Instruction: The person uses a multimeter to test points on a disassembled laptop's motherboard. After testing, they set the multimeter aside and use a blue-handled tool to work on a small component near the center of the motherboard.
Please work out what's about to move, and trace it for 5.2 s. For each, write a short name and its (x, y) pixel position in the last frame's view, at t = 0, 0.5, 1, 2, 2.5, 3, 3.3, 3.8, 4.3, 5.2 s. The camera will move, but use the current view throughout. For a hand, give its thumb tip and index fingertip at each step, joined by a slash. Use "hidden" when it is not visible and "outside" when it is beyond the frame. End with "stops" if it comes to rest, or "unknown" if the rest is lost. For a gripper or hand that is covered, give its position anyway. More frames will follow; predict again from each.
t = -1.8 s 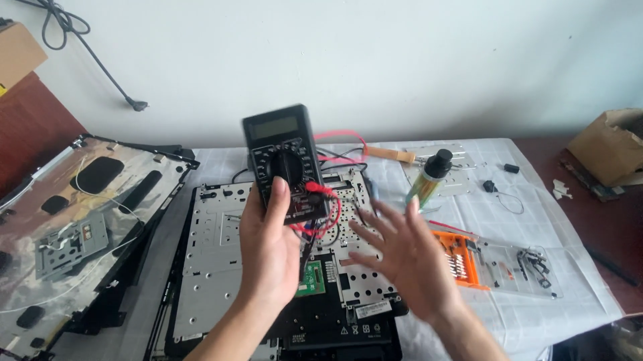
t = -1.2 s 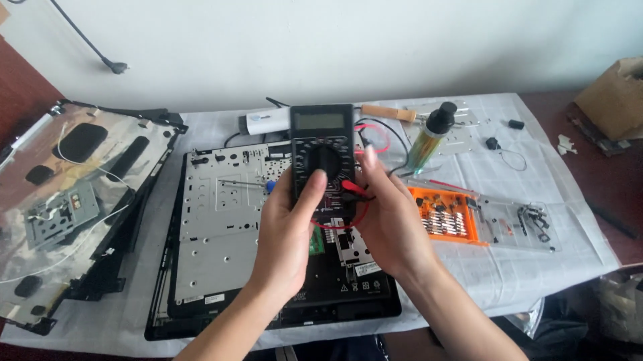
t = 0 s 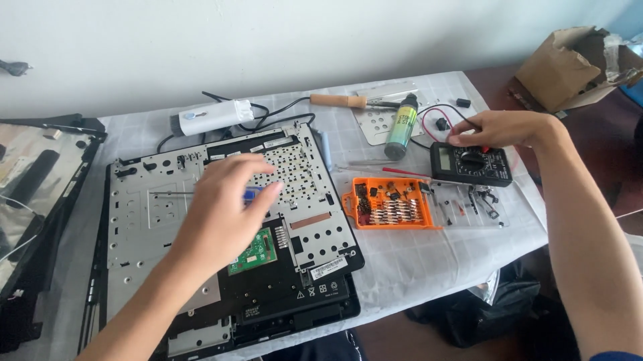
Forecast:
black digital multimeter with leads: (470, 163) (443, 162) stops
green spray bottle with black cap: (402, 126) (402, 126) (402, 123) (344, 121) (346, 106) (345, 100) stops
blue-handled screwdriver: (247, 194) (247, 194) (247, 194) (247, 194) (247, 194) (247, 194) (247, 194) (247, 194) (244, 214) (241, 210)
silver and black laptop keyboard top case: (231, 216) (231, 216) (231, 216) (231, 216) (231, 216) (231, 216) (231, 216) (231, 216) (243, 218) (254, 208)
small green touchpad circuit board: (252, 252) (252, 252) (252, 252) (252, 252) (252, 252) (252, 252) (252, 252) (252, 252) (252, 252) (268, 231)
left hand: (276, 186)/(272, 169) (283, 175)/(284, 164) (213, 201)/(216, 182) (192, 207)/(194, 189) (190, 202)/(191, 190) (195, 212)/(196, 195) (217, 235)/(216, 219) (251, 261)/(247, 208) (238, 230)/(237, 201) (249, 229)/(239, 204)
right hand: (451, 138)/(448, 139) (391, 106)/(416, 105) (393, 119)/(418, 91) (336, 118)/(352, 88) (336, 108)/(356, 77) (335, 104)/(368, 61) (254, 218)/(248, 172) (302, 194)/(305, 161) (367, 189)/(349, 176) (370, 174)/(317, 182)

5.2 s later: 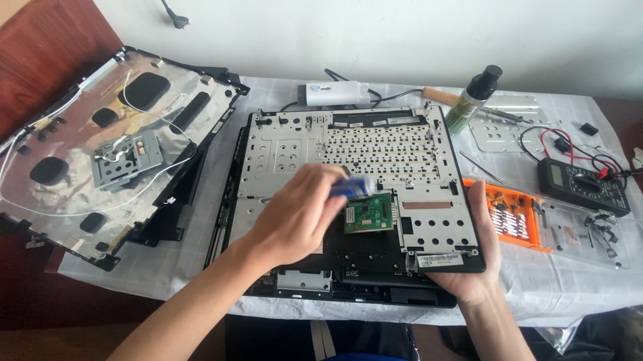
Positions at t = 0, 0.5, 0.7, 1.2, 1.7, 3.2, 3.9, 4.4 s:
blue-handled screwdriver: (344, 188) (290, 181) (140, 136) outside outside (296, 70) (301, 64) (305, 79)
silver and black laptop keyboard top case: (354, 189) (348, 196) (352, 191) (145, 119) (120, 148) (120, 139) stops
small green touchpad circuit board: (369, 213) (316, 175) (158, 147) hidden hidden (163, 133) stops
left hand: (347, 207)/(342, 182) (312, 196)/(304, 177) (175, 161)/(131, 141) (16, 151)/outside (41, 194)/(16, 228) (306, 77)/(310, 70) (324, 84)/(304, 41) (324, 99)/(306, 51)
right hand: (479, 182)/(421, 178) (463, 180)/(384, 193) (462, 183)/(401, 184) (287, 87)/(251, 48) (190, 50)/(225, 58) (369, 159)/(359, 152) (360, 168)/(354, 156) (319, 150)/(311, 140)

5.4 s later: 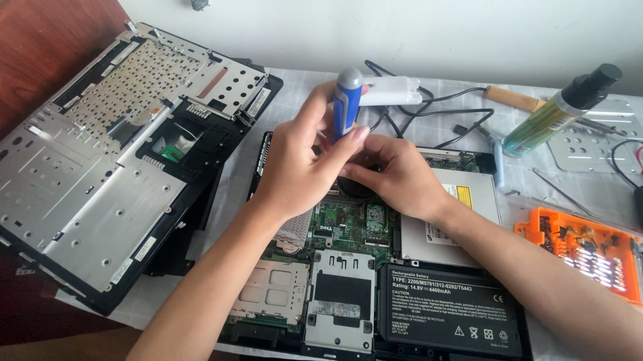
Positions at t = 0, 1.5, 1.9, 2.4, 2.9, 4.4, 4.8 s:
blue-handled screwdriver: (346, 110) (334, 112) (333, 113) (336, 124) (349, 132) (340, 149) (347, 136)
left hand: (364, 132)/(358, 87) (353, 130)/(350, 116) (353, 131)/(350, 118) (354, 151)/(341, 131) (356, 158)/(356, 136) (341, 175)/(345, 166) (349, 179)/(336, 172)
right hand: (339, 170)/(333, 159) (330, 185)/(326, 177) (331, 186)/(330, 178) (338, 184)/(332, 178) (342, 181)/(333, 172) (333, 191)/(326, 182) (332, 198)/(329, 182)

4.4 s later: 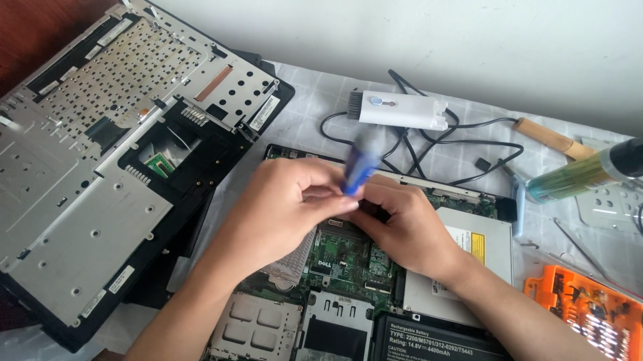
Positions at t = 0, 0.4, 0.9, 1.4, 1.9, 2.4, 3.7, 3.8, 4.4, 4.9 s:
blue-handled screwdriver: (359, 170) (368, 156) (355, 167) (372, 164) (379, 187) (374, 149) (369, 164) (355, 147) (364, 145) (373, 152)
left hand: (357, 203)/(362, 191) (364, 205)/(351, 195) (358, 204)/(362, 196) (373, 207)/(347, 200) (356, 210)/(365, 196) (359, 199)/(359, 170) (375, 203)/(364, 172) (376, 193)/(356, 159) (369, 184)/(377, 151) (379, 193)/(367, 165)
right hand: (343, 212)/(336, 200) (341, 219)/(339, 200) (343, 214)/(343, 202) (344, 213)/(343, 200) (340, 211)/(341, 206) (341, 209)/(336, 201) (347, 208)/(346, 201) (345, 207)/(338, 200) (350, 201)/(340, 197) (354, 204)/(346, 200)

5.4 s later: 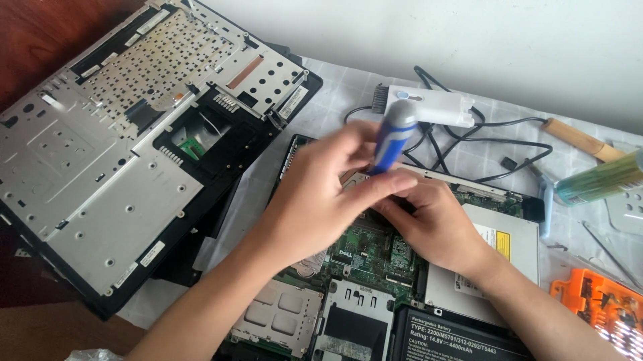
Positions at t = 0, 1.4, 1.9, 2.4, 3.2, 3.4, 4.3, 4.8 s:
blue-handled screwdriver: (392, 143) (391, 136) (382, 138) (381, 128) (367, 141) (392, 154) (381, 138) (388, 127)
left hand: (407, 184)/(395, 152) (384, 171)/(394, 137) (362, 161)/(379, 123) (362, 148)/(377, 126) (383, 177)/(368, 146) (382, 183)/(385, 151) (383, 179)/(382, 162) (381, 159)/(392, 110)
right hand: (374, 200)/(367, 196) (371, 201)/(360, 194) (365, 203)/(357, 195) (362, 197)/(357, 197) (360, 193)/(353, 193) (365, 196)/(371, 203) (366, 193)/(358, 189) (366, 195)/(357, 189)

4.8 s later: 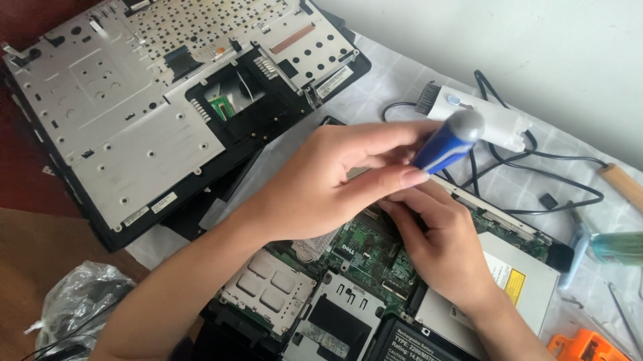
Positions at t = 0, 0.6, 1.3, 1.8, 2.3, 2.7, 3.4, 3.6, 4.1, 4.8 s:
blue-handled screwdriver: (442, 148) (461, 162) (425, 171) (420, 164) (417, 171) (429, 154) (396, 138) (203, 86) (146, 128) (328, 83)
left hand: (423, 184)/(452, 130) (418, 190)/(449, 154) (435, 218)/(428, 160) (426, 202)/(434, 158) (430, 218)/(415, 177) (420, 194)/(444, 155) (402, 181)/(399, 147) (274, 115)/(271, 91) (199, 128)/(182, 109) (370, 111)/(370, 69)
right hand: (391, 207)/(383, 198) (394, 212)/(386, 202) (397, 213)/(395, 207) (392, 214)/(389, 197) (395, 212)/(392, 202) (393, 214)/(385, 199) (389, 215)/(376, 206) (381, 209)/(367, 205) (385, 202)/(366, 198) (394, 197)/(381, 191)

